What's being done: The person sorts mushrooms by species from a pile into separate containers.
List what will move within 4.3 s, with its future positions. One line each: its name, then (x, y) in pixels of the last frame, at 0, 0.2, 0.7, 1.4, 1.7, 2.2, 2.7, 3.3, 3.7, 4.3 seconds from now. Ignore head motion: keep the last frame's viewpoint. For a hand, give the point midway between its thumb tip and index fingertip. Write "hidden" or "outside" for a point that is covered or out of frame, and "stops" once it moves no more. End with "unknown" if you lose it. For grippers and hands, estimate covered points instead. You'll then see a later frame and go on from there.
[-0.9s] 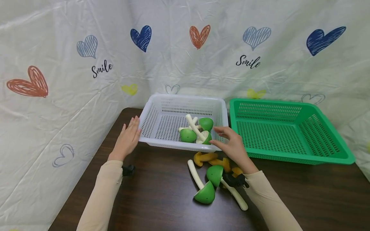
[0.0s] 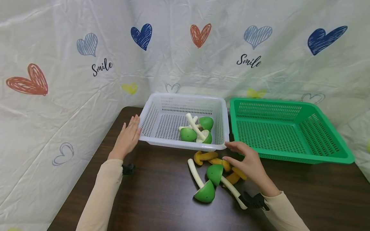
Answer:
right hand: (230, 152) (236, 158) (245, 169) (245, 182) (244, 187) (240, 191) (238, 192) (237, 192) (238, 191) (240, 190)

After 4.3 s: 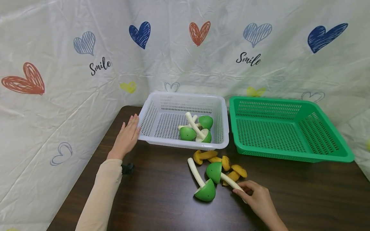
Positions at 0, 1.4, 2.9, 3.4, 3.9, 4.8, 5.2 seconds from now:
green-capped mushroom with white stem: (221, 176) (223, 165) (222, 151) (217, 145) (209, 136) (202, 126) (197, 124)
right hand: (240, 189) (243, 179) (242, 163) (236, 156) (229, 148) (222, 138) (217, 135)

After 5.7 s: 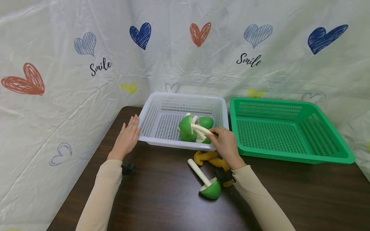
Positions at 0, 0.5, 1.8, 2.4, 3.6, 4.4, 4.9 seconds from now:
green-capped mushroom with white stem: (192, 127) (190, 129) (188, 135) stops
right hand: (212, 134) (209, 135) (225, 157) (224, 178) (219, 186) stops

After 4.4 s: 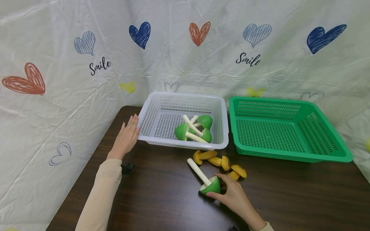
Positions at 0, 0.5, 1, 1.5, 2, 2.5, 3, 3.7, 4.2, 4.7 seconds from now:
green-capped mushroom with white stem: (208, 182) (208, 182) (210, 180) (211, 174) (213, 162) (214, 146) (213, 140) (209, 133) (207, 131) (209, 135)
right hand: (215, 185) (216, 184) (218, 184) (220, 178) (223, 165) (225, 150) (223, 143) (219, 135) (216, 132) (220, 134)

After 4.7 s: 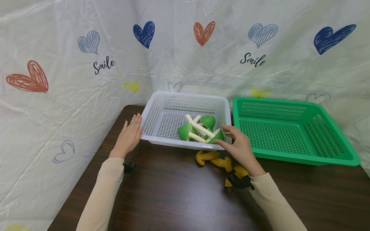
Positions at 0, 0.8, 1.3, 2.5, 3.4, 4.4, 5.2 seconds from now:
small yellow-brown mushroom: (206, 157) (206, 157) (206, 157) (206, 157) (206, 157) (210, 157) (212, 161)
right hand: (224, 134) (279, 140) (325, 143) unknown

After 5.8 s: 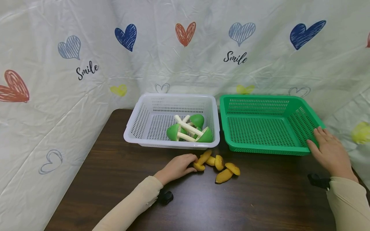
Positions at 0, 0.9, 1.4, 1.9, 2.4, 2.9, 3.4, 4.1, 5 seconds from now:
small yellow-brown mushroom: (202, 160) (208, 162) (214, 161) (219, 155) (227, 146) (232, 139) (235, 134) (236, 132) (242, 139)
left hand: (202, 167) (207, 169) (213, 168) (218, 162) (225, 153) (232, 146) (237, 140) (240, 136) (241, 138)

